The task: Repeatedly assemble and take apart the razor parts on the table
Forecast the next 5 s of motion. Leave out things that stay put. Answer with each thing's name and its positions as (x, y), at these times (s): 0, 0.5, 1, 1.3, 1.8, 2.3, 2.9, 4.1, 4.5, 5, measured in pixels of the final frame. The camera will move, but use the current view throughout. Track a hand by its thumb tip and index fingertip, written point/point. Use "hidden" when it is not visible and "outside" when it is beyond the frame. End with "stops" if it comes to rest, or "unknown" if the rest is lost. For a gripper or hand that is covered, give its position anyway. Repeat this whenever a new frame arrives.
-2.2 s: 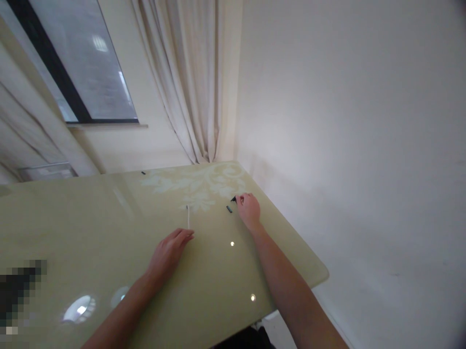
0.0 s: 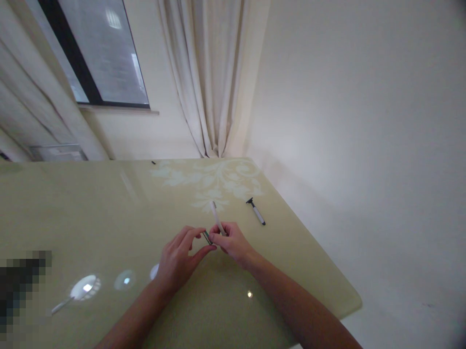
white toothbrush: (218, 219) (219, 217) (213, 220) (213, 224) (214, 223) (212, 228) (213, 226) (216, 235) (215, 227) (214, 228)
green razor blade cartridge: (208, 238) (213, 243) (201, 229) (198, 228) (201, 233) (199, 234) (202, 234) (205, 236) stops
left hand: (210, 245)/(204, 231) (211, 246)/(208, 228) (202, 236)/(199, 222) (200, 234)/(197, 220) (201, 239)/(200, 225) (200, 238)/(199, 224) (203, 240)/(202, 227) (206, 243)/(204, 229) stops
right hand: (207, 236)/(212, 238) (207, 235)/(213, 238) (216, 222)/(210, 235) (215, 228)/(210, 226) (217, 226)/(211, 222) (216, 228)/(210, 227) (217, 228)/(214, 228) (219, 233)/(217, 235) stops

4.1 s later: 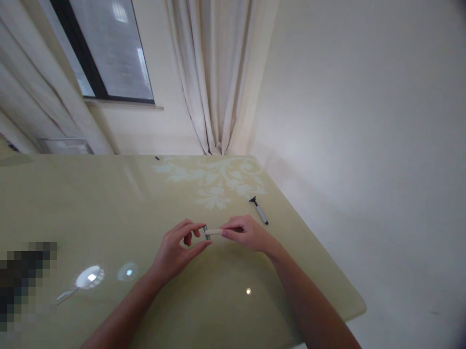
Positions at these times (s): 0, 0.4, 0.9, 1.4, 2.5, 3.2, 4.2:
white toothbrush: (218, 232) (218, 224) stops

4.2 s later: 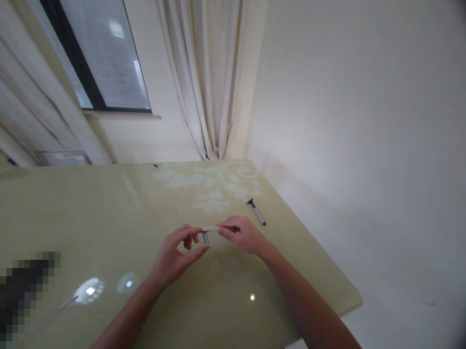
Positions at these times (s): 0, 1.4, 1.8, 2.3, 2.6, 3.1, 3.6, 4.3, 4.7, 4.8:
white toothbrush: (215, 229) (217, 232) (217, 236) (231, 222) (235, 211) (262, 195) (275, 202) (273, 204) (273, 210) (273, 210)
green razor blade cartridge: (205, 238) (203, 238) (200, 235) (209, 272) (209, 272) (207, 263) (222, 235) (238, 210) stops
left hand: (205, 243)/(204, 231) (205, 244)/(204, 233) (202, 242)/(201, 231) (199, 238)/(194, 245) (207, 253)/(206, 247) (204, 266)/(211, 264) (224, 238)/(228, 237) (238, 213)/(240, 208) stops
right hand: (217, 232)/(214, 233) (218, 234)/(215, 239) (215, 239)/(213, 245) (222, 218)/(218, 222) (227, 210)/(223, 215) (254, 194)/(249, 200) (266, 202)/(263, 204) (263, 205)/(263, 204) (252, 209)/(253, 212) (251, 210)/(252, 212)

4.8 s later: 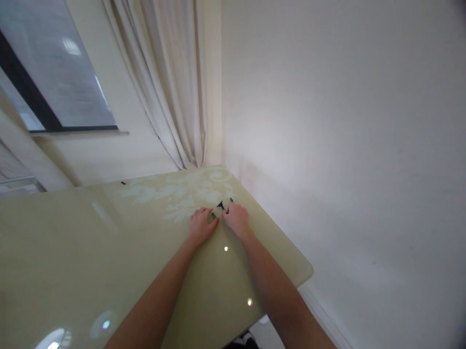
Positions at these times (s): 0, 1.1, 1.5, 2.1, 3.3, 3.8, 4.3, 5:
white toothbrush: (232, 201) (232, 201) (232, 201) (232, 201) (232, 210) (168, 235) (168, 236) (166, 243)
silver and black razor handle: (223, 208) (221, 206) (221, 209) (205, 215) (166, 231) (166, 231) (162, 231) (161, 232)
green razor blade cartridge: (213, 215) (214, 214) (210, 220) (157, 230) (135, 240) (133, 243) (131, 246) (131, 246)
black razor head frame: (219, 203) (218, 202) (217, 202) (197, 208) (163, 218) (163, 218) (158, 220) (158, 220)
left hand: (216, 218)/(214, 211) (216, 220)/(213, 209) (212, 221)/(215, 218) (159, 231)/(162, 227) (143, 238)/(144, 233) (155, 232)/(155, 236) (165, 238)/(162, 245) (162, 239)/(159, 247)
right hand: (225, 211)/(227, 213) (223, 205)/(226, 206) (222, 211)/(224, 208) (205, 216)/(206, 215) (241, 208)/(239, 204) (186, 227)/(184, 224) (183, 232)/(180, 225) (186, 220)/(185, 222)

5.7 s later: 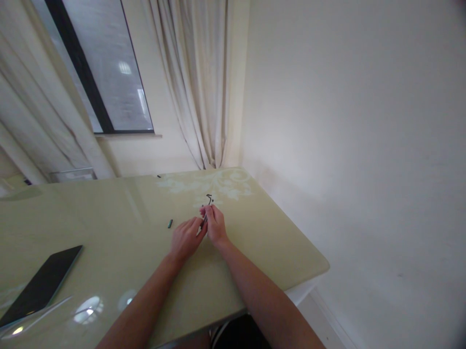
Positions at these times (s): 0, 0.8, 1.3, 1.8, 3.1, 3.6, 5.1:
silver and black razor handle: (208, 210) (222, 225) (220, 224) (221, 222) (243, 207) (233, 212) (221, 222)
green razor blade cartridge: (170, 224) (170, 224) (170, 224) (170, 224) hidden (169, 224) (211, 226)
black razor head frame: (209, 196) (211, 224) (209, 224) (207, 218) (235, 210) stops
left hand: (204, 223)/(202, 229) (212, 229)/(213, 217) (211, 229)/(211, 218) (207, 222)/(207, 211) (192, 219)/(189, 212) (173, 224)/(171, 221) (214, 232)/(213, 219)
right hand: (207, 206)/(200, 213) (217, 224)/(223, 234) (215, 225)/(227, 232) (216, 221)/(227, 229) (245, 197)/(238, 211) (232, 203)/(228, 217) (212, 227)/(212, 230)

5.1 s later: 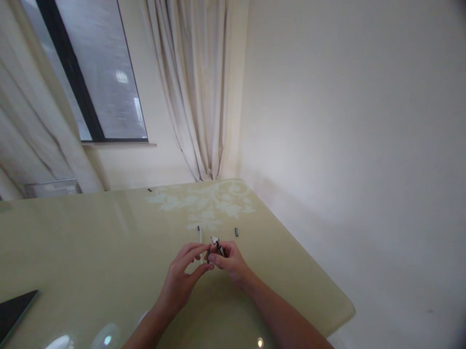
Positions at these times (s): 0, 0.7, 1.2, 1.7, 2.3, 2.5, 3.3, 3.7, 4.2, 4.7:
silver and black razor handle: (220, 248) (218, 260) (216, 263) (217, 254) (213, 253) (213, 252) (213, 253) (216, 254) stops
green razor blade cartridge: (208, 255) (205, 262) (203, 268) (201, 251) (196, 251) (196, 252) (195, 253) (198, 251) stops
left hand: (212, 263)/(211, 246) (207, 252)/(210, 262) (205, 257)/(211, 258) (201, 256)/(205, 247) (199, 259)/(199, 243) (199, 261)/(198, 244) (199, 261)/(200, 244) (200, 259)/(200, 242) stops
right hand: (209, 257)/(210, 260) (208, 265)/(206, 259) (209, 270)/(204, 259) (210, 258)/(208, 249) (208, 255)/(204, 256) (208, 255)/(203, 255) (208, 256)/(201, 252) (210, 257)/(203, 252) stops

